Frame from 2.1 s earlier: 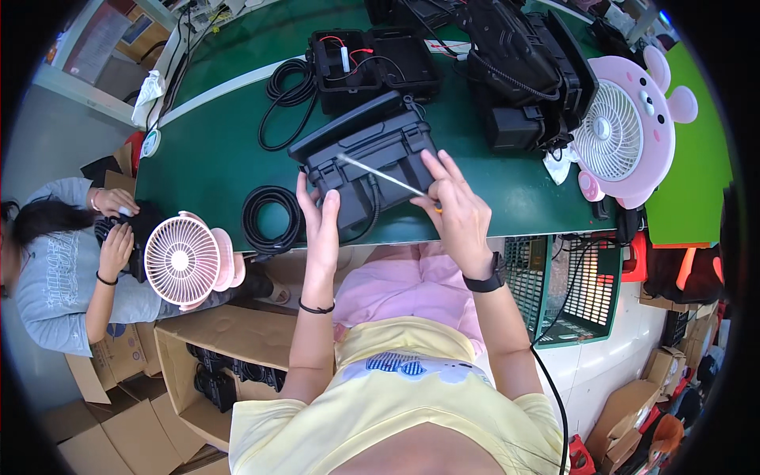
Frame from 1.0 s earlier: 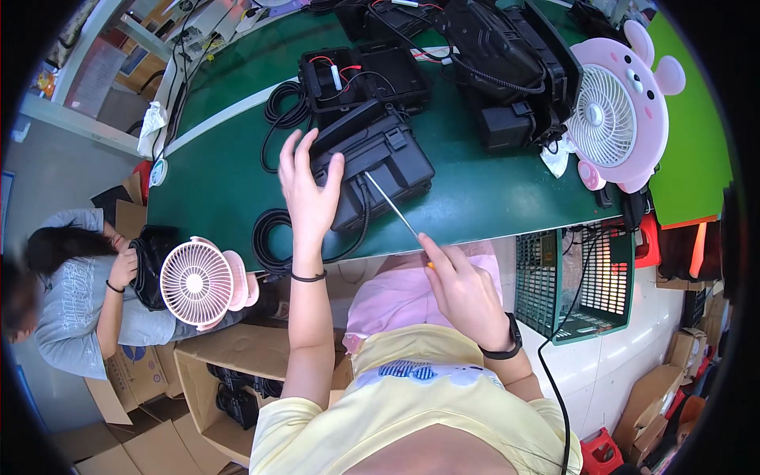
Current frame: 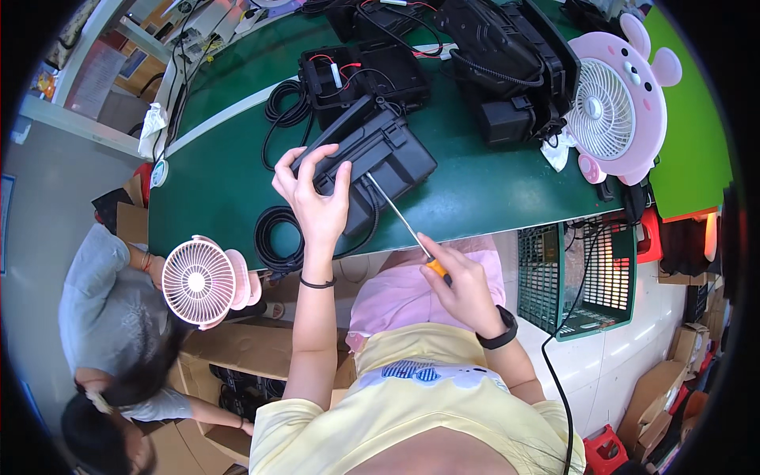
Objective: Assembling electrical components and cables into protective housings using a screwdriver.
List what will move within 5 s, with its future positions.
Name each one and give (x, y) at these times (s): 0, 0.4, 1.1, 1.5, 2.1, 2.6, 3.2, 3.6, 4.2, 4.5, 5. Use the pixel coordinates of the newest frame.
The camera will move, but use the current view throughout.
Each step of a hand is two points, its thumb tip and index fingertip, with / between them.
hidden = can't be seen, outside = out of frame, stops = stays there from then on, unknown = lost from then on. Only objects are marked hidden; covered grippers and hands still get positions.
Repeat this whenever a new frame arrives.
yellow-handled screwdriver: (407, 226) (400, 237) (461, 256) (495, 165) (476, 170) (479, 174) (450, 198) (490, 192) (492, 198) (497, 211) (468, 135)
black plastic housing with panel: (370, 162) (373, 168) (367, 187) (378, 198) (337, 181) (249, 141) (156, 238) stops
black plastic housing with panel: (362, 77) (362, 77) (362, 77) (362, 77) (362, 77) (362, 77) (366, 80) (397, 165) (391, 181) (390, 186) (384, 195)
left hand: (346, 168)/(335, 152) (349, 171)/(337, 158) (338, 198)/(314, 194) (367, 252)/(339, 258) (411, 237)/(414, 212) (279, 134)/(251, 124) (363, 131)/(356, 121) (346, 141)/(351, 131) (304, 179)/(304, 156) (377, 275)/(375, 253) (360, 275)/(366, 257)
right hand: (430, 268)/(426, 236) (426, 283)/(420, 247) (440, 274)/(444, 266) (443, 185)/(466, 188) (429, 197)/(453, 201) (439, 191)/(456, 198) (418, 223)/(435, 227) (454, 216)/(471, 215) (452, 227)/(470, 225) (455, 234)/(474, 231) (445, 161)/(469, 160)

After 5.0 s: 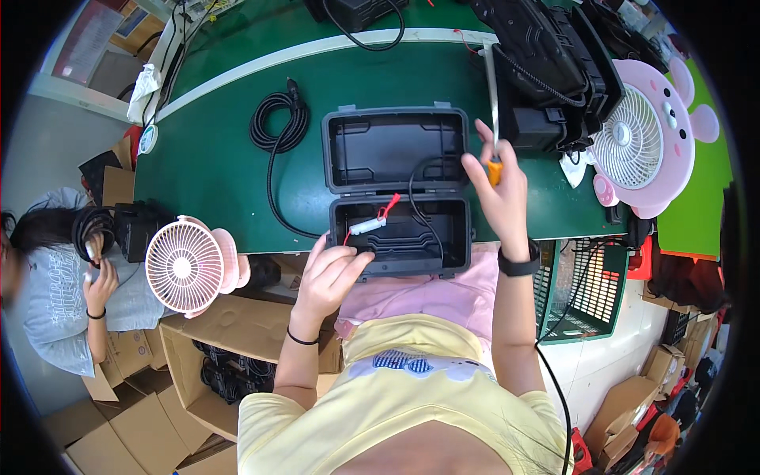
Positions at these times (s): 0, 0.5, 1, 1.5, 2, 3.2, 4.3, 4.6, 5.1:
yellow-handled screwdriver: (494, 137) (517, 120) (541, 132) (555, 177) (501, 167) (494, 154) (433, 151) (447, 192) (410, 168)
black plastic housing with panel: (398, 192) (394, 185) (396, 178) (393, 188) (388, 171) (383, 164) (383, 128) (376, 115) (373, 113)
left hand: (358, 269)/(368, 252) (383, 293)/(389, 237) (389, 254)/(412, 225) (396, 266)/(403, 273) (373, 215)/(336, 199) (361, 199)/(328, 186) (391, 148)/(394, 101) (382, 109)/(376, 85) (344, 99)/(347, 92)
right hand: (465, 160)/(491, 163) (461, 149)/(491, 155) (466, 155)/(503, 167) (475, 186)/(506, 202) (458, 192)/(483, 205) (433, 187)/(462, 196) (438, 184)/(465, 170) (463, 234)/(470, 205) (442, 222)/(436, 186)

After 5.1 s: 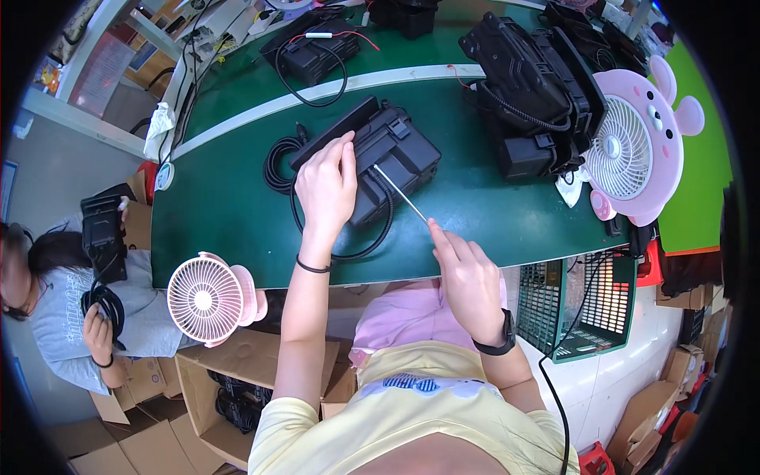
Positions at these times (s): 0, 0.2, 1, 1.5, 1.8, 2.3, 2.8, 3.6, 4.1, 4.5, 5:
yellow-handled screwdriver: (412, 205) (410, 208) (405, 220) (464, 235) (492, 193) (504, 197) (481, 213) (499, 203) (507, 211) (499, 219) (501, 229)
black plastic housing with panel: (374, 160) (374, 160) (376, 162) (377, 179) (391, 210) (385, 213) (248, 164) (201, 171) stops
black plastic housing with panel: (312, 49) (312, 49) (312, 49) (312, 49) (312, 49) (312, 49) (312, 49) (325, 72) (399, 171) (405, 207) (405, 214)
coiled black cable: hidden hidden hidden hidden hidden hidden hidden hidden (406, 189) (406, 189) (304, 196)
left hand: (348, 144)/(351, 137) (349, 146)/(352, 140) (349, 148)/(351, 144) (346, 173)/(352, 161) (370, 221)/(377, 210) (440, 285)/(457, 245) (306, 164)/(295, 132) (353, 205)/(352, 191) (421, 247)/(404, 201) (409, 259)/(409, 231) (288, 203)/(250, 168)
right hand: (444, 254)/(437, 220) (441, 253)/(435, 221) (432, 263)/(429, 232) (456, 268)/(457, 247) (466, 202)/(462, 186) (458, 207)/(468, 204) (461, 223)/(463, 215) (474, 219)/(472, 215) (477, 225)/(483, 223) (464, 248)/(481, 242) (470, 257)/(483, 251)

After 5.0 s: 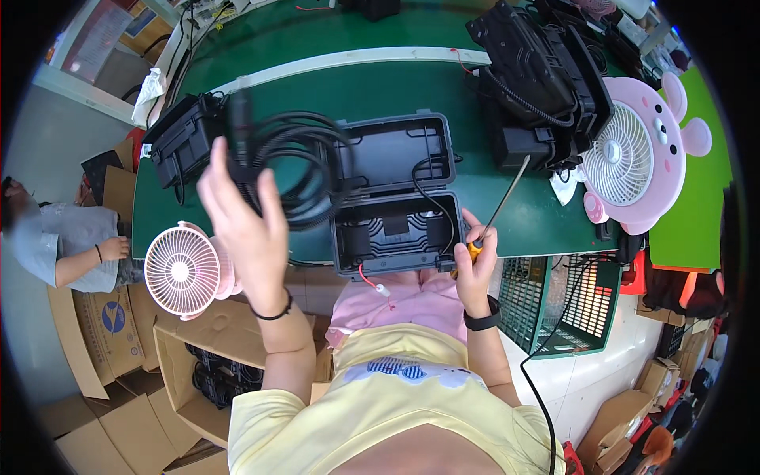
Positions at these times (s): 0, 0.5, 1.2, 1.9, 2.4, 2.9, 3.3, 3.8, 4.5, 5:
yellow-handled screwdriver: (490, 220) (489, 219) (484, 209) (463, 124) (532, 154) stops
coiled black cable: (289, 169) (231, 186) stops
left hand: (271, 174)/(233, 135) (359, 299)/(374, 290) (339, 237)/(344, 222) (416, 288)/(383, 268) (424, 266)/(399, 235) (354, 243)/(353, 213) (354, 245)/(357, 227) (369, 264)/(376, 252) (377, 263)/(369, 237) (377, 263)/(380, 226)
right hand: (455, 245)/(470, 240) (457, 242)/(469, 238) (453, 235)/(468, 229) (446, 163)/(463, 158) (468, 174)/(492, 183) stops

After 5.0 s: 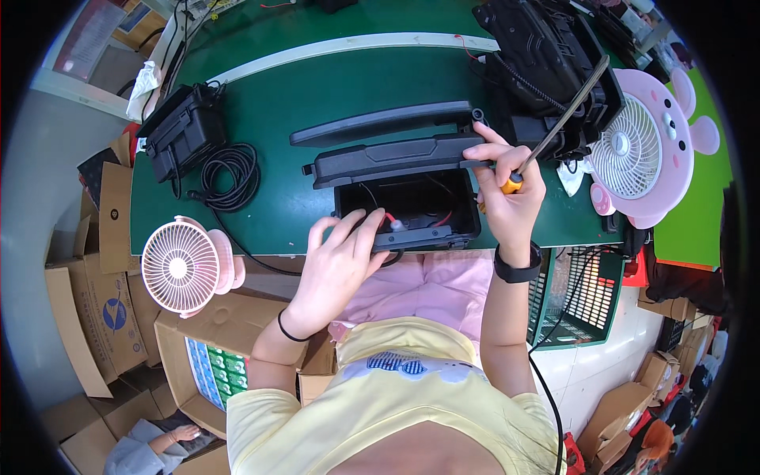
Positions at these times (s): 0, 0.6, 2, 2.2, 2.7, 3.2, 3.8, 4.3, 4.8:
yellow-handled screwdriver: (544, 141) (520, 159) (530, 203) (524, 175) (431, 180) (423, 135) (456, 160) (432, 189) (419, 188)
black plastic housing with panel: (398, 178) (397, 177) (398, 171) (397, 171) (399, 158) (396, 131) (404, 124) (391, 126) (387, 128)
left hand: (381, 254)/(384, 216) (386, 230)/(346, 202) (377, 209)/(345, 196) (376, 210)/(346, 200) (369, 183)/(374, 158) (379, 167)/(372, 119) (410, 130)/(422, 89) (354, 135)/(328, 100) (360, 148)/(327, 112)
right hand: (476, 163)/(501, 176) (467, 189)/(493, 200) (451, 207)/(484, 219) (453, 189)/(485, 200) (432, 201)/(460, 203) (441, 183)/(461, 167) (452, 187)/(473, 168) (454, 245)/(452, 205) (446, 250)/(439, 207)

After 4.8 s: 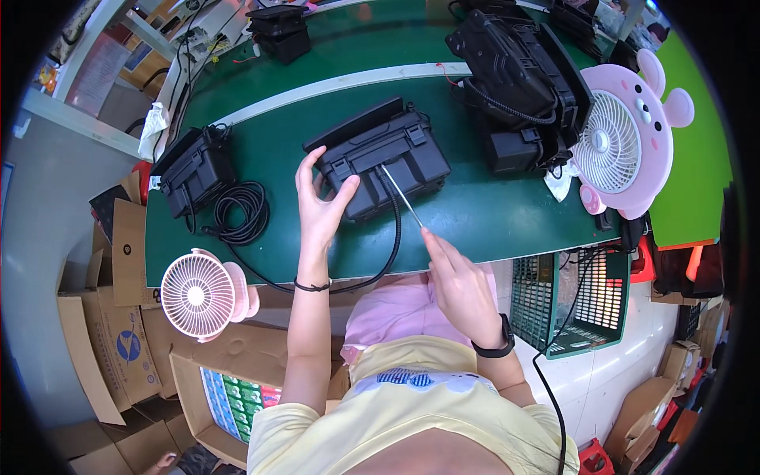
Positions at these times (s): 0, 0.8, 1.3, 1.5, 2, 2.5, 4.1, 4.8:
yellow-handled screwdriver: (412, 211) (407, 234) (417, 252) (505, 220) (511, 192) (544, 191) (436, 214) (466, 192)
black plastic housing with panel: (380, 160) (375, 163) (380, 176) (382, 200) (413, 209) (418, 230) (221, 168) (221, 168)
black plastic housing with panel: (279, 33) (279, 33) (279, 33) (279, 33) (279, 33) (279, 33) (267, 13) (272, 33)
left hand: (357, 180)/(325, 150) (359, 191)/(329, 169) (354, 206)/(328, 182) (355, 242)/(332, 219) (388, 276)/(327, 196) (391, 286)/(337, 212) (285, 51)/(267, 38) (304, 101)/(300, 87)
right hand: (443, 266)/(431, 227) (425, 280)/(413, 237) (435, 294)/(427, 257) (474, 248)/(475, 239) (487, 205)/(491, 188) (488, 221)/(514, 220) (431, 242)/(428, 234) (452, 223)/(448, 205)

